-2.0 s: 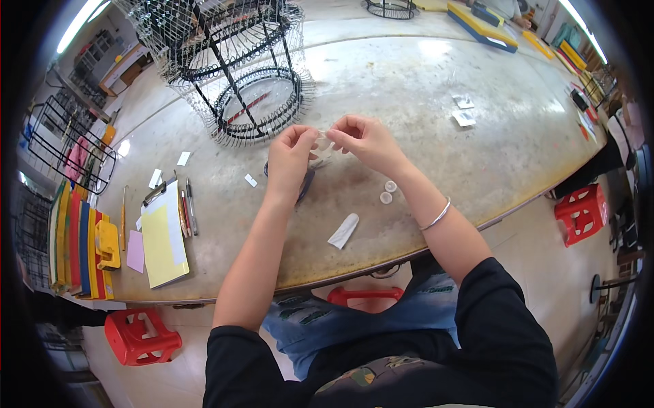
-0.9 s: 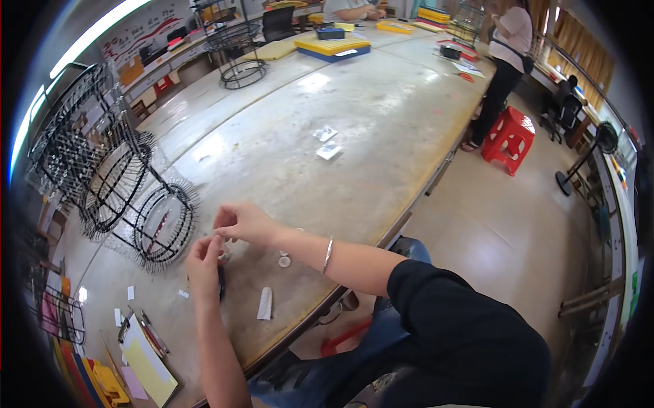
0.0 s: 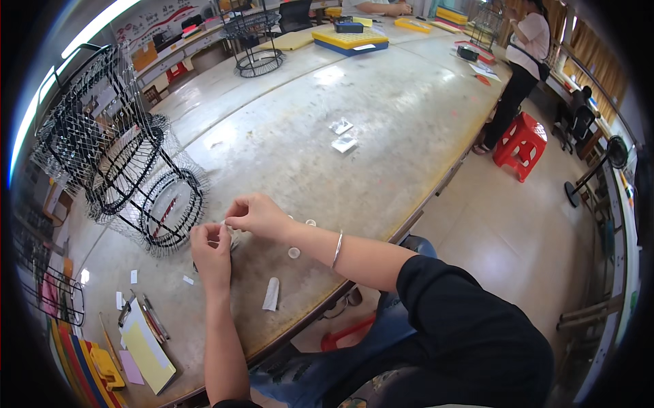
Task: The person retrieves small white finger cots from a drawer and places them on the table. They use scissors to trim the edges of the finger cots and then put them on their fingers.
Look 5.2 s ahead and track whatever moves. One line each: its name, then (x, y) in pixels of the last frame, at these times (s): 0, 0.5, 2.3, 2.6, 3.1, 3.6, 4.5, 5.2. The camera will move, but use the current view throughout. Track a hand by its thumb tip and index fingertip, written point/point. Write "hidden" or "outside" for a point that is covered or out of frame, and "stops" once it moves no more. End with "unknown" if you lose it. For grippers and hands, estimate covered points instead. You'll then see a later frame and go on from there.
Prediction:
white finger cot: (224, 223) (222, 228) (222, 224) (223, 223) (221, 219) (227, 225) hidden (223, 210)
left hand: (224, 228)/(221, 231) (220, 229)/(216, 230) (219, 230)/(218, 234) (226, 234)/(222, 235) (229, 229)/(228, 233) (230, 233)/(227, 234) (246, 241)/(245, 241) (224, 231)/(222, 223)
right hand: (230, 222)/(230, 219) (228, 228)/(230, 223) (226, 230)/(211, 216) (229, 231)/(209, 214) (226, 224)/(208, 215) (225, 230)/(209, 212) (225, 232)/(215, 225) (221, 196)/(194, 222)

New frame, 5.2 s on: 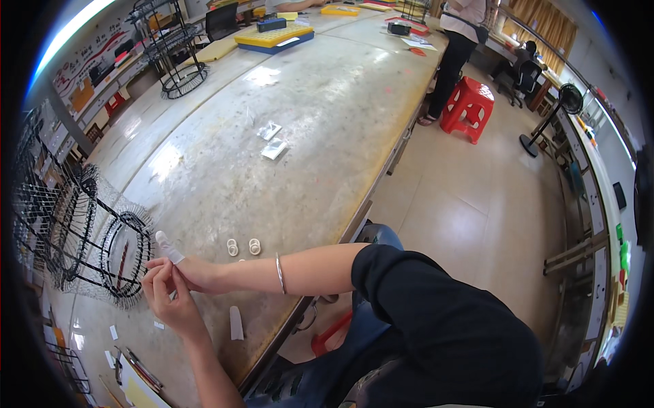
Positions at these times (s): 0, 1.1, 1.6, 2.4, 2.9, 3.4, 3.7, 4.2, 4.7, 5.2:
white finger cot: (169, 248) (174, 256) (184, 248) (183, 254) (183, 235) (182, 242) (180, 252) (182, 266) (186, 273) (193, 212)
left hand: (173, 271)/(169, 263) (179, 270)/(176, 268) (185, 263)/(182, 258) (189, 269)/(185, 269) (179, 264)/(172, 259) (188, 266)/(182, 264) (190, 271)/(187, 269) (159, 260)/(188, 261) (160, 263)/(187, 266) (240, 309)/(231, 301)
right hand: (162, 236)/(147, 266) (165, 257)/(156, 259) (186, 248)/(166, 232) (187, 253)/(174, 247) (170, 229)/(165, 246) (171, 235)/(169, 249) (168, 245)/(164, 247) (166, 266)/(157, 260) (167, 275)/(160, 274) (184, 211)/(171, 208)

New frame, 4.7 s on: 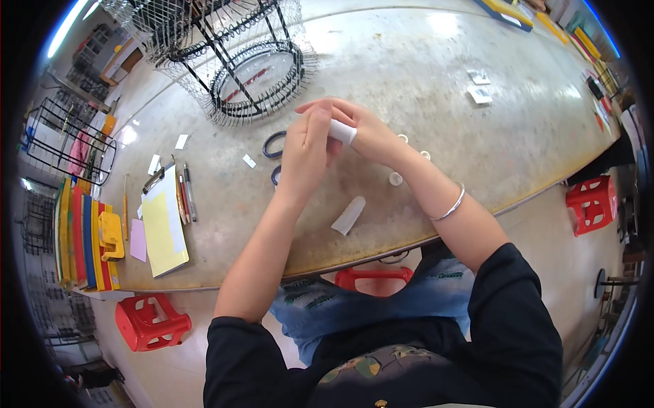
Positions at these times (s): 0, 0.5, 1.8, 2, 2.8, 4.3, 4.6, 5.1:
white finger cot: (341, 132) (383, 85) (350, 109) (349, 110) (355, 115) (351, 111) (346, 116) (346, 120)
white finger cot: (348, 215) (345, 222) (328, 112) (324, 108) (331, 111) (321, 111) stops
left hand: (325, 103)/(348, 127) (360, 205)/(356, 191) (331, 112)/(325, 117) (324, 107)/(322, 113) (327, 108)/(322, 113) (316, 108)/(317, 113) (319, 111)/(317, 114) (319, 108)/(317, 120)
right hand: (318, 119)/(302, 114) (376, 77)/(361, 65) (334, 101)/(334, 112) (338, 102)/(329, 107) (338, 110)/(336, 116) (334, 106)/(334, 114) (330, 109)/(335, 115) (333, 113)/(338, 113)

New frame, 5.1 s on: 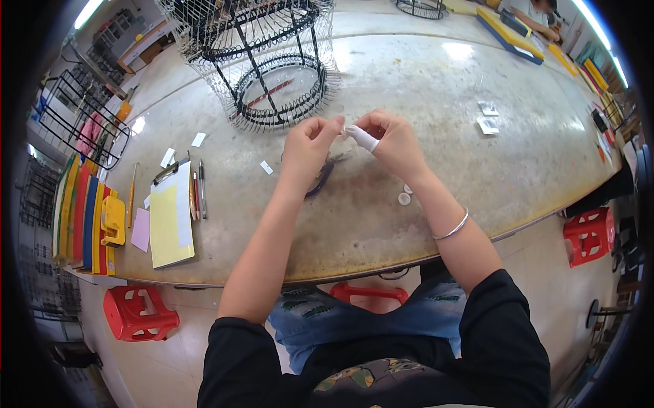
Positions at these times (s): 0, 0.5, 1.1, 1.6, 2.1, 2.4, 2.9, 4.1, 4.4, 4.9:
white finger cot: (363, 139) (364, 136) (359, 149) (357, 156) (365, 153) (375, 135) (373, 158) (357, 150) (351, 166) (352, 171)
white finger cot: (343, 131) (349, 133) (346, 120) (348, 121) (349, 121) (352, 128) (344, 132) (334, 116) (337, 124) (332, 124)
left hand: (340, 125)/(336, 136) (343, 135)/(332, 138) (340, 128)/(335, 100) (345, 133)/(354, 89) (350, 124)/(349, 110) (356, 133)/(356, 115) (338, 130)/(345, 116) (336, 112)/(375, 117) (334, 118)/(360, 120) (335, 113)/(340, 100)
right hand: (352, 131)/(356, 132) (354, 130)/(360, 132) (347, 138)/(355, 139) (350, 142)/(356, 140) (350, 142)/(356, 143) (357, 125)/(362, 132) (353, 149)/(361, 150) (353, 134)/(352, 127) (343, 153)/(343, 147) (338, 161)/(339, 154)

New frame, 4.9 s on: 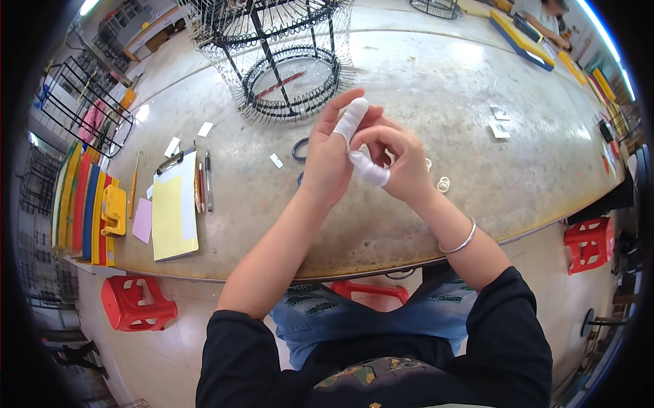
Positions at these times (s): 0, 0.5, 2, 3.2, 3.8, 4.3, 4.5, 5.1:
white finger cot: (369, 169) (368, 152) (374, 147) (367, 187) (384, 136) (368, 160) (383, 144) (430, 163)
white finger cot: (350, 119) (339, 116) (322, 111) (338, 133) (367, 147) (366, 136) (356, 142) (345, 132)
left hand: (354, 108)/(360, 95) (338, 109)/(344, 87) (324, 99)/(354, 101) (339, 110)/(347, 104) (366, 128)/(363, 105) (366, 126)/(354, 102) (365, 125)/(357, 103) (355, 118)/(354, 113)
right hand: (355, 158)/(357, 151) (360, 138)/(359, 131) (364, 131)/(368, 122) (354, 171)/(356, 160) (373, 119)/(357, 144) (356, 140)/(336, 152) (372, 125)/(343, 145) (423, 166)/(430, 158)

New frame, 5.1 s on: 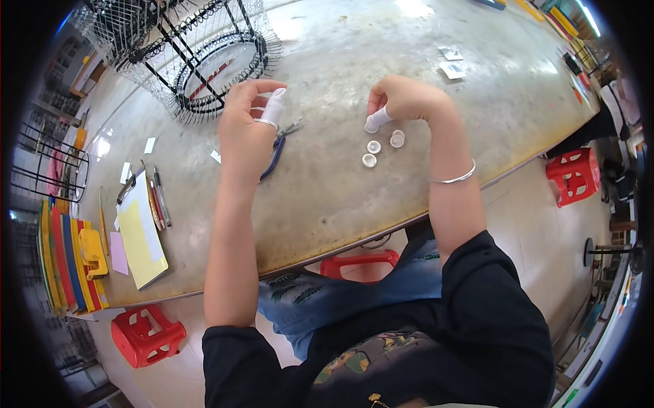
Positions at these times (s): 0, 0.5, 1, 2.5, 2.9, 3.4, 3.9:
white finger cot: (378, 118) (321, 91) (323, 88) (328, 90) (325, 92) (317, 92) (370, 113)
white finger cot: (273, 108) (300, 119) (295, 113) (336, 123) (328, 125) (303, 122) (295, 114)
white latex finger cot: (371, 128) (301, 93) (296, 91) (306, 73) (302, 70) (307, 72) (266, 73)
left hand: (279, 92)/(278, 86) (303, 105)/(298, 70) (297, 101)/(296, 73) (345, 112)/(310, 61) (333, 109)/(309, 61) (313, 96)/(293, 55) (304, 99)/(265, 57)
right hand: (371, 123)/(378, 113) (310, 85)/(306, 88) (309, 81)/(293, 89) (312, 78)/(281, 98) (301, 88)/(279, 99) (299, 90)/(294, 109) (368, 107)/(366, 100)

